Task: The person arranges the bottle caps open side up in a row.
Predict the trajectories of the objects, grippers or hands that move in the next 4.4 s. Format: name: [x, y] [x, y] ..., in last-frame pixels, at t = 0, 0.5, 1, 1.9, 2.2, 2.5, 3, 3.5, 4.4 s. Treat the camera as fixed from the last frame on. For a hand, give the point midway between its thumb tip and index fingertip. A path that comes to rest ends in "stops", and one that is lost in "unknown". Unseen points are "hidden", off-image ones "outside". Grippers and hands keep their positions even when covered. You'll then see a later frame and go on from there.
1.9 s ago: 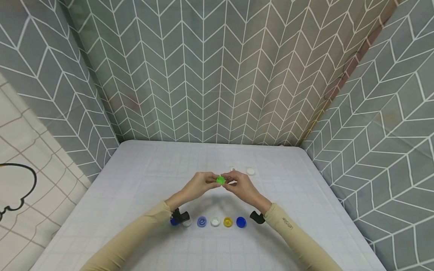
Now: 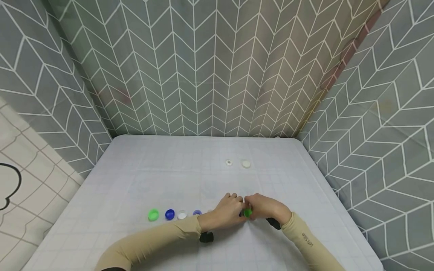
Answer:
small white cap with center hole: [229, 163] [229, 163] [229, 163] [229, 163] [228, 163] [227, 165] [224, 165] [221, 163] [217, 170]
left hand: [248, 217] [244, 215] [231, 185] [222, 164] [225, 166] [225, 167] [222, 168] [220, 167] [216, 174]
right hand: [248, 217] [245, 214] [236, 183] [231, 163] [229, 166] [228, 168] [225, 168] [222, 166] [218, 173]

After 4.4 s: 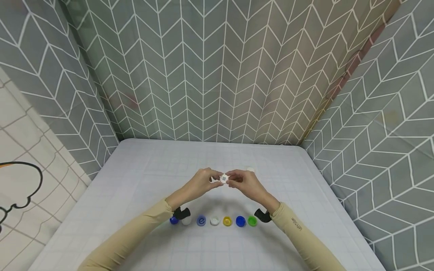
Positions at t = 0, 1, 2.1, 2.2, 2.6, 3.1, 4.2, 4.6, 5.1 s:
small white cap with center hole: [224, 178] [227, 177] [225, 177] [225, 178] [225, 179] [237, 184] [267, 218] stops
left hand: [222, 182] [224, 177] [224, 179] [224, 180] [225, 182] [236, 188] [266, 224] [263, 226] [262, 225]
right hand: [224, 181] [227, 182] [225, 179] [225, 180] [224, 182] [237, 188] [272, 222] [269, 224] [266, 224]

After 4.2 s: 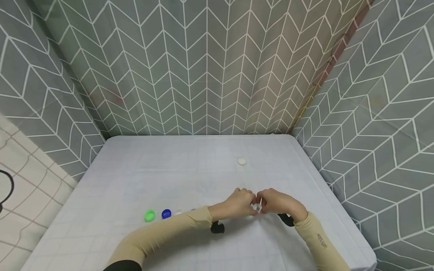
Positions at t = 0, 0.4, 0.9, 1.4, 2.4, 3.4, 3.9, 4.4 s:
left hand: [255, 213] [253, 215] [252, 214] [252, 203] [236, 164] [237, 165] [236, 164] [231, 165]
right hand: [260, 210] [258, 213] [256, 212] [252, 201] [248, 161] [243, 165] [242, 165] [236, 165]

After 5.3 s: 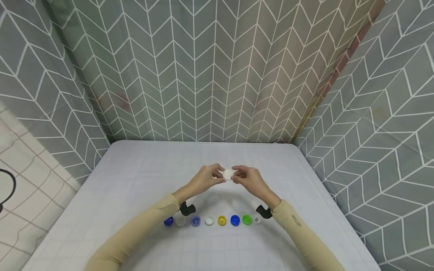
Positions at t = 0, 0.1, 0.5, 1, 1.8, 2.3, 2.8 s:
wide plain white bottle cap: [229, 174] [228, 174] [227, 170] [226, 174] [225, 177] [238, 182] [263, 198]
left hand: [224, 178] [224, 177] [223, 170] [222, 172] [223, 181] [238, 185] [261, 199]
right hand: [230, 174] [230, 175] [230, 172] [227, 176] [224, 181] [239, 186] [264, 201]

